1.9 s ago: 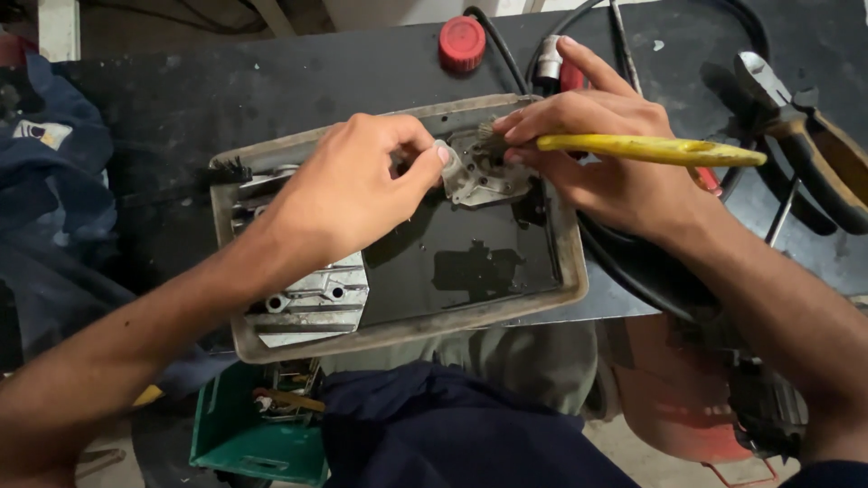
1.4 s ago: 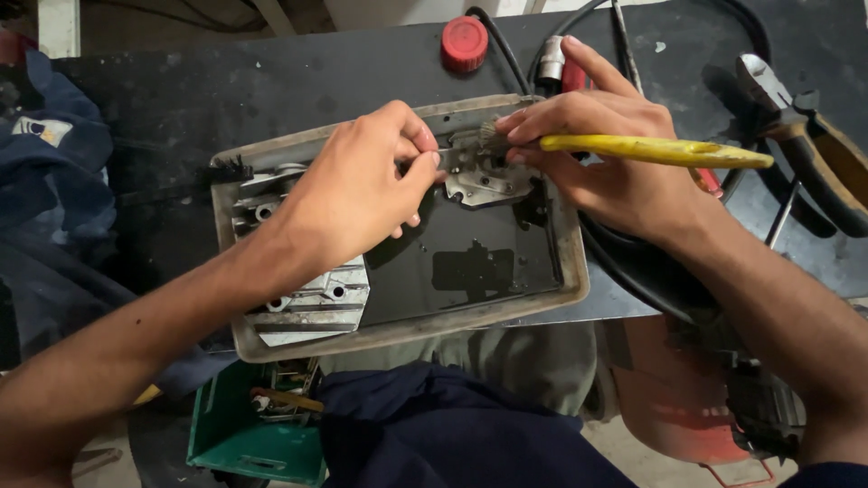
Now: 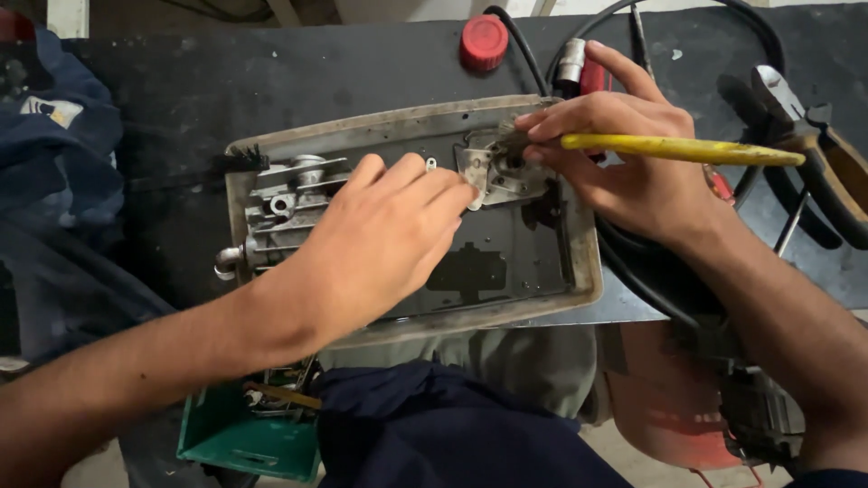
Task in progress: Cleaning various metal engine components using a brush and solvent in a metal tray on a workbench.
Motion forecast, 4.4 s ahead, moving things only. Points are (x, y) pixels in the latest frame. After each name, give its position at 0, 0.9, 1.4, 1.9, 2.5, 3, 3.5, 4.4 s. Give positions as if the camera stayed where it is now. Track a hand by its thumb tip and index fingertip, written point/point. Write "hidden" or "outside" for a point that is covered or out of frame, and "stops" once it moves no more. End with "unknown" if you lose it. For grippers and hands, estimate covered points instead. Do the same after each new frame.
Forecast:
yellow-handled brush: (648, 146) (575, 104) (533, 148) (544, 145) (545, 163) (513, 146) (525, 136) (543, 109)
left hand: (451, 219)/(460, 206) (442, 265)/(476, 195) (451, 263)/(467, 216) (448, 267)/(472, 206) (453, 272)/(468, 213) (449, 269)/(463, 217) (449, 270)/(472, 204) (451, 271)/(457, 231)
right hand: (530, 152)/(542, 141) (475, 157)/(482, 132) (473, 183)/(462, 174) (527, 161)/(502, 164) (553, 169)/(504, 177) (509, 137)/(482, 151) (482, 154)/(482, 142) (481, 171)/(468, 157)

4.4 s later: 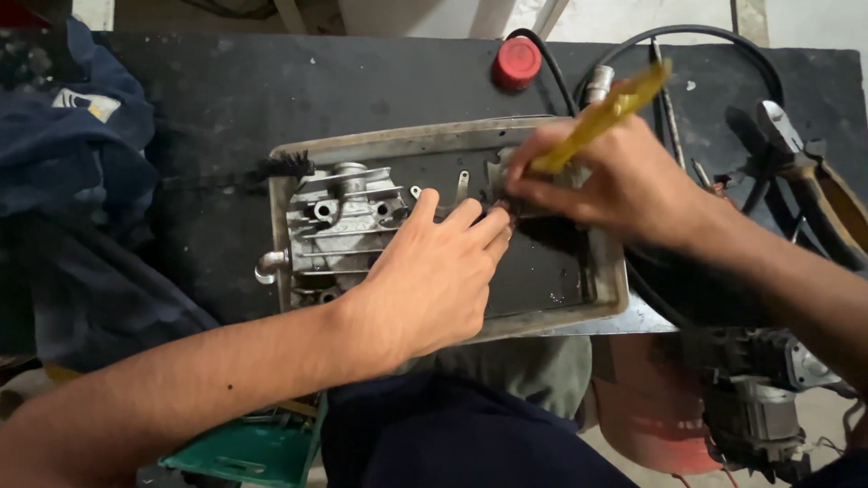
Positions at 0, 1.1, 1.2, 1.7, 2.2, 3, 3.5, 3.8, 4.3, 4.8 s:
yellow-handled brush: (586, 131) (580, 154) (565, 155) (558, 153) (571, 148) (701, 141) (709, 137) stops
small flat metal reed plate: (498, 182) (499, 181) (499, 181) (500, 183) (500, 185) (513, 218) (517, 196) (521, 204) (516, 198) (511, 192)
left hand: (484, 280)/(488, 242) (486, 281)/(490, 236) (484, 280)/(506, 218) (486, 284)/(498, 231) (484, 284)/(494, 232) (513, 239)/(485, 205) (498, 185)/(501, 228) (499, 189)/(515, 232) (492, 171)/(473, 206) (487, 201)/(484, 192)
right hand: (520, 186)/(510, 173) (516, 199)/(511, 182) (517, 155)/(523, 159) (510, 167)/(516, 160) (531, 173)/(539, 163) (564, 138)/(583, 133) stops

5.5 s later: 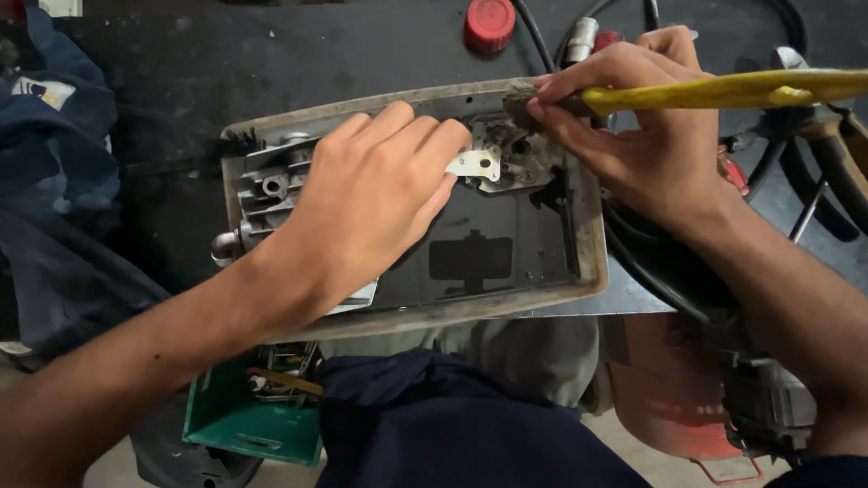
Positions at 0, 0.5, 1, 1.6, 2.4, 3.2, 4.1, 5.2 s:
yellow-handled brush: (689, 94) (686, 91) (683, 92) (683, 91) (640, 99) (623, 91) (626, 95) (640, 91)
small flat metal reed plate: (473, 164) (461, 173) (456, 190) (448, 183) (316, 206) (229, 155) (262, 165) hidden
left hand: (446, 175)/(446, 159) (434, 175)/(443, 156) (427, 169)/(441, 162) (421, 172)/(435, 169) (289, 196)/(276, 151) (217, 89)/(189, 73) (267, 114)/(221, 114) (380, 197)/(369, 196)
right hand: (528, 108)/(547, 92) (529, 101)/(550, 92) (528, 101)/(549, 91) (529, 102)/(549, 91) (539, 104)/(555, 94) (545, 99)/(563, 93) (544, 98)/(565, 88) (544, 97)/(561, 94)

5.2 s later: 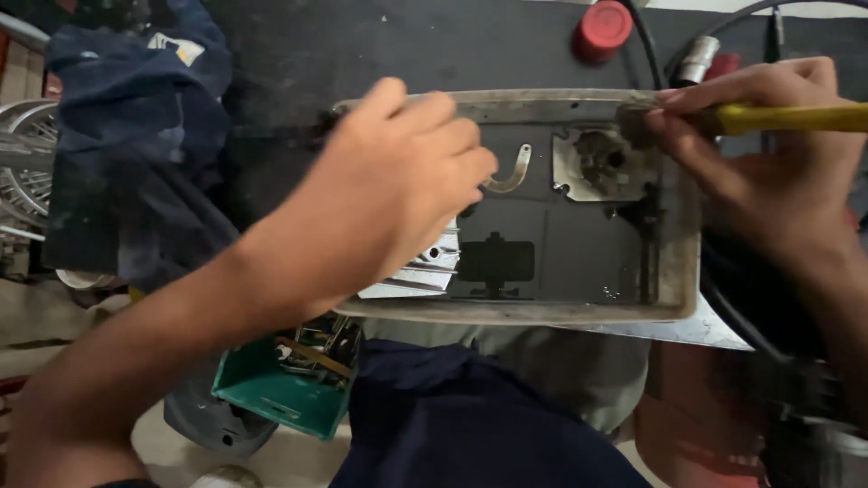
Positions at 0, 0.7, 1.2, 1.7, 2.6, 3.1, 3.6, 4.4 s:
yellow-handled brush: (766, 119) (801, 135) (785, 128) (844, 141) (776, 112) (781, 116) (778, 117) (791, 121)
U-shaped metal strip: (506, 186) (517, 160) hidden hidden (367, 151) (375, 145) (343, 151) (503, 257)
left hand: (481, 190)/(470, 188) (535, 132)/(518, 147) (529, 128)/(525, 132) (560, 252)/(558, 235) (347, 128)/(335, 137) (356, 119)/(346, 131) (308, 154)/(314, 153) (499, 215)/(474, 246)
right hand: (653, 113)/(675, 111) (647, 129)/(665, 118) (648, 121)/(670, 112) (656, 125)/(678, 115) (664, 103)/(688, 97) (660, 108)/(687, 103) stops

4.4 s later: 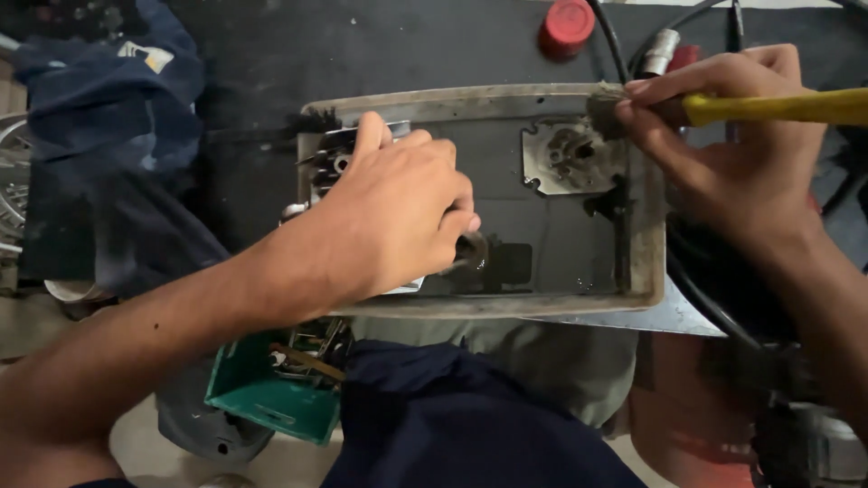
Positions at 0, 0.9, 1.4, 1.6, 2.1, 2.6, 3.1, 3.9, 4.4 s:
yellow-handled brush: (746, 108) (743, 110) (747, 113) (750, 114) (753, 116) (763, 112) (779, 109) (830, 80) (805, 81)
U-shaped metal strip: (477, 252) (470, 273) (466, 283) stops
square metal valve plate: (572, 156) (572, 156) (572, 156) (572, 156) (572, 156) (572, 156) (595, 157) (584, 94) (571, 93)
left hand: (471, 211)/(449, 243) (518, 285)/(499, 212) (506, 221)/(473, 152) (497, 193)/(475, 143) (484, 250)/(561, 177) (543, 238)/(589, 167) (499, 181)/(562, 149) (560, 77)/(522, 95) (544, 42)/(549, 43)
right hand: (620, 107)/(645, 97) (618, 107)/(642, 99) (618, 108)/(645, 101) (619, 110)/(644, 101) (621, 112)/(643, 101) (624, 104)/(649, 96) (647, 86)/(676, 83) (725, 43)/(758, 47) (709, 55)/(744, 53)

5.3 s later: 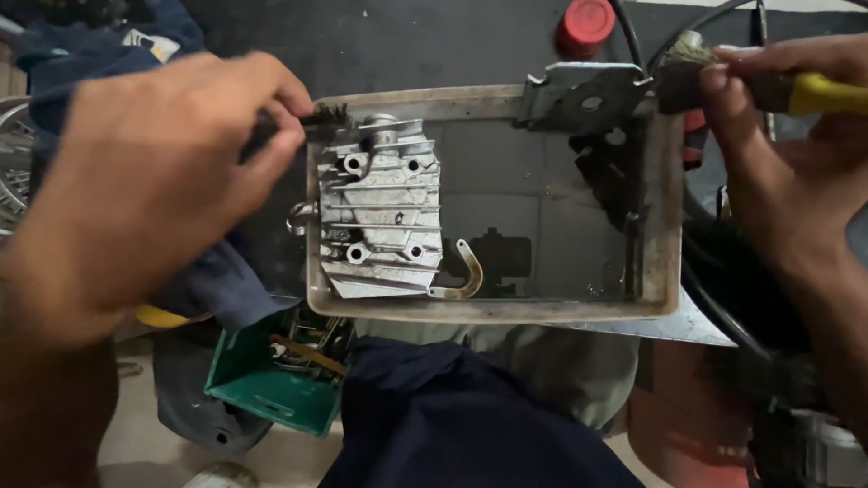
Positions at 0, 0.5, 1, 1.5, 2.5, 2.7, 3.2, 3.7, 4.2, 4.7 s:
yellow-handled brush: (807, 92) (813, 100) outside outside (831, 12) (831, 8) outside outside (837, 111) (809, 111)
left hand: (292, 127)/(293, 115) (460, 213)/(486, 235) (553, 194)/(558, 215) (639, 234)/(680, 231) (434, 161)/(451, 180) (434, 130)/(467, 151) (507, 224)/(507, 242) (468, 199)/(476, 223) (555, 110)/(531, 57) (542, 81)/(528, 82)
right hand: (719, 65)/(748, 56) (718, 73)/(759, 70) (845, 22)/outside outside (856, 5)/outside outside (834, 36)/(854, 33) (807, 35)/(849, 41) (728, 85)/(769, 81) (719, 84)/(759, 85)

